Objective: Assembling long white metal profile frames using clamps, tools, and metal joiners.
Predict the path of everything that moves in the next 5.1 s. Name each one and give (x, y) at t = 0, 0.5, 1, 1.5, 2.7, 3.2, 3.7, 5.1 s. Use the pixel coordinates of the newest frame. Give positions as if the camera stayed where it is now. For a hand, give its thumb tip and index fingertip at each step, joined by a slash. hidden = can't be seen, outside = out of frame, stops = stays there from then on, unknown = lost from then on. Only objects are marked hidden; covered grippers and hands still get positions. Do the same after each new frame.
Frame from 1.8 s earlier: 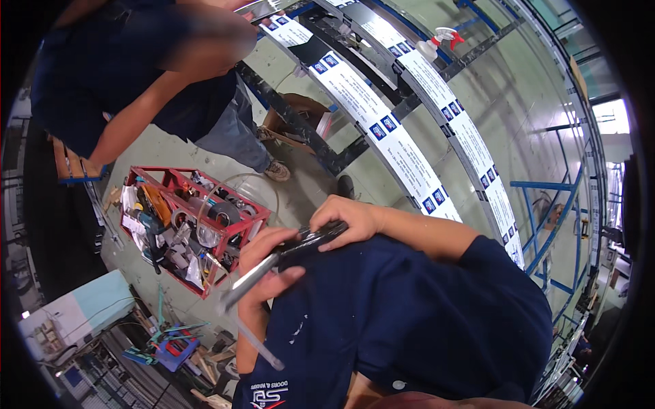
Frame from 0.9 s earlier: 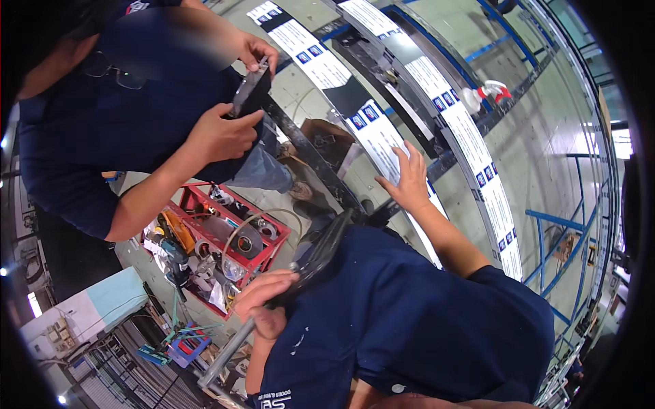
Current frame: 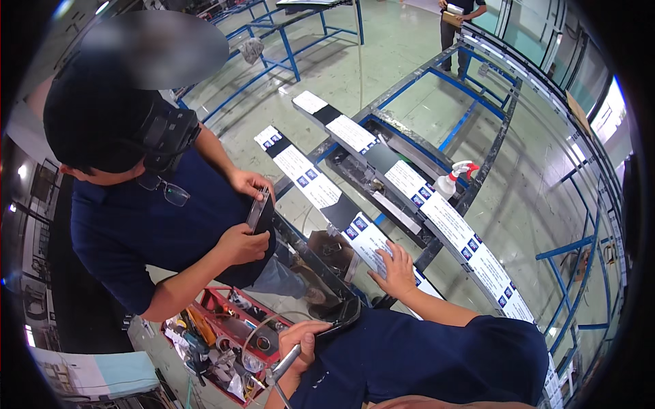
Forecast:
black C-clamp: (336, 322) (337, 317) (338, 317) (341, 315) (341, 315) (343, 315) (344, 312) (330, 340)
left hand: (312, 332)/(326, 327) (317, 326)/(329, 321) (321, 326)/(330, 321) (321, 326)/(330, 320) (323, 327)/(331, 320) (321, 329)/(330, 321) (321, 324)/(330, 315) (319, 351)/(326, 342)

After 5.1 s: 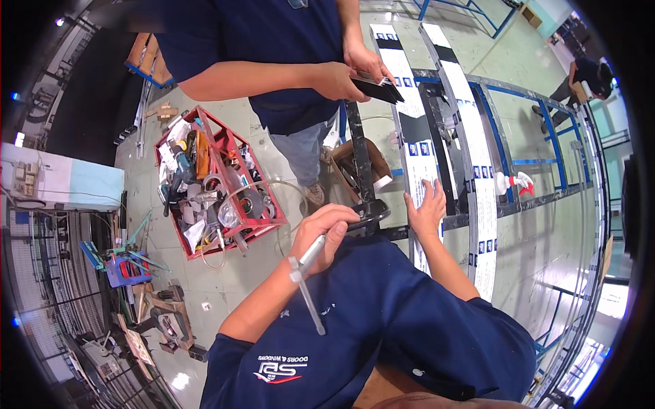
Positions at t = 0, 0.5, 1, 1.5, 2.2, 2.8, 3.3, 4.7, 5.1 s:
black C-clamp: (363, 219) (372, 241) (385, 250) (391, 253) stops
left hand: (347, 222)/(354, 220) (353, 251)/(359, 243) (361, 259)/(365, 252) (369, 267)/(370, 260) stops

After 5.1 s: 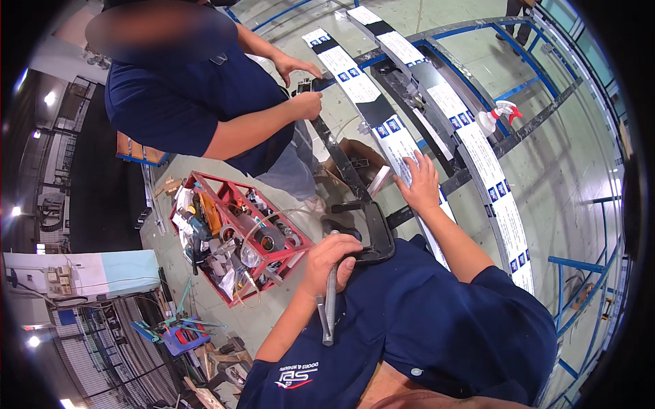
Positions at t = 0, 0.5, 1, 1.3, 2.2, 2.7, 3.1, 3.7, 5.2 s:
black C-clamp: (377, 235) (377, 235) (370, 234) (339, 241) (230, 259) (230, 250) (233, 247) (225, 249) (219, 251)
left hand: (358, 258)/(358, 248) (358, 258)/(358, 248) (349, 252)/(352, 246) (302, 252)/(321, 249) (218, 304)/(217, 292) (223, 288)/(226, 280) (224, 282)/(234, 280) (221, 283)/(231, 295) (322, 230)/(317, 233)

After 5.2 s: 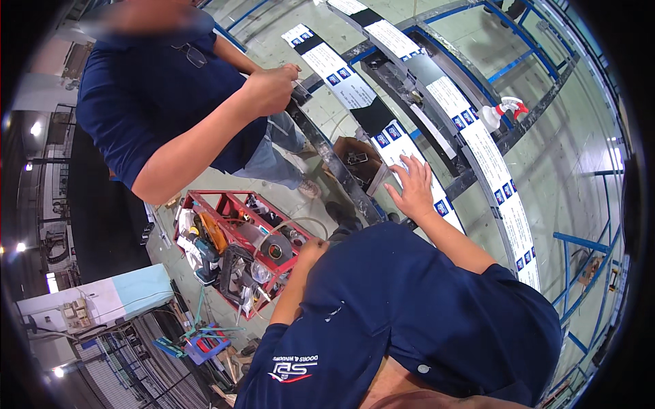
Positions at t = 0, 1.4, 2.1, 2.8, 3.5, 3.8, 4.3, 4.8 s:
short black aluminium profile piece: (298, 92) (298, 92) (329, 104) (402, 166) (354, 212) (356, 218) (334, 243) (340, 256)
rubber mallet with metal handle: (229, 165) (229, 165) (229, 165) (237, 186) (268, 208) (275, 212) (275, 262) (260, 285)
left hand: (329, 242)/(324, 244) (331, 243)/(326, 244) (272, 204)/(233, 218) (251, 204)/(254, 208) (309, 230)/(288, 223) (308, 242)/(279, 231) (282, 279)/(253, 265) (271, 301)/(251, 286)

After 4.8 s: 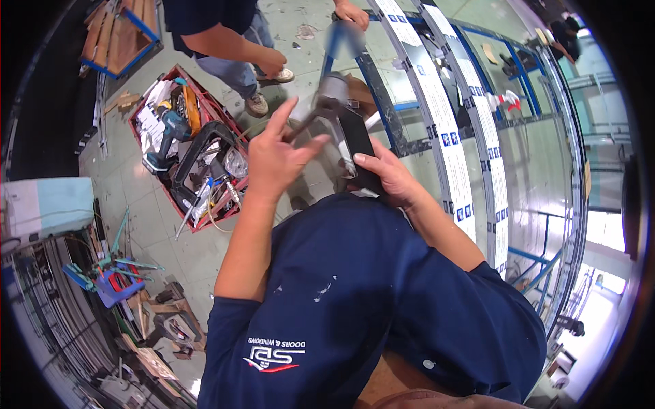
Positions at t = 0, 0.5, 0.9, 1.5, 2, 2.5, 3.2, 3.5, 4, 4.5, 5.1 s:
short black aluminium profile piece: (356, 151) (346, 178) (334, 185) (342, 182) (333, 204) (347, 206) (352, 202) (354, 202) (366, 206) (394, 170) (407, 100)
rubber mallet with metal handle: (319, 107) (286, 238) (357, 267) (376, 263) (366, 249) (335, 222) (400, 221) (378, 209) (360, 182) (210, 196) (330, 120)
left hand: (318, 138)/(299, 110) (291, 216)/(299, 226) (372, 234)/(351, 238) (361, 241)/(341, 245) (371, 241)/(342, 246) (351, 220)/(333, 231) (368, 215)/(349, 232) (362, 202)/(347, 224) (377, 191)/(357, 209) (222, 187)/(235, 208) (316, 147)/(305, 162)
right hand: (356, 159)/(349, 142) (350, 200)/(357, 168) (350, 212)/(350, 180) (359, 208)/(359, 170) (360, 223)/(351, 190) (370, 212)/(356, 176) (360, 221)/(361, 182) (364, 224)/(369, 182) (363, 225)/(367, 181) (421, 175)/(417, 161) (442, 97)/(429, 98)

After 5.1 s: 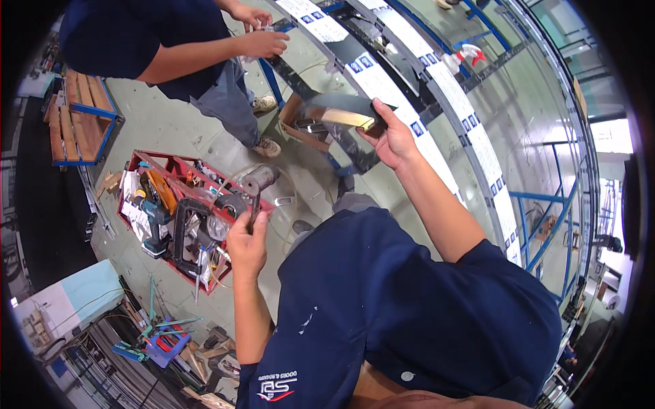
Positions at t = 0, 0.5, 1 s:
short black aluminium profile piece: (346, 112) (325, 71) (307, 77)
rubber mallet with metal handle: (257, 194) (183, 258) (183, 245)
left hand: (261, 216)/(259, 230) (196, 263)/(194, 265) (195, 252)/(190, 255)
right hand: (378, 101)/(366, 106) (344, 69)/(352, 64) (332, 78)/(314, 87)

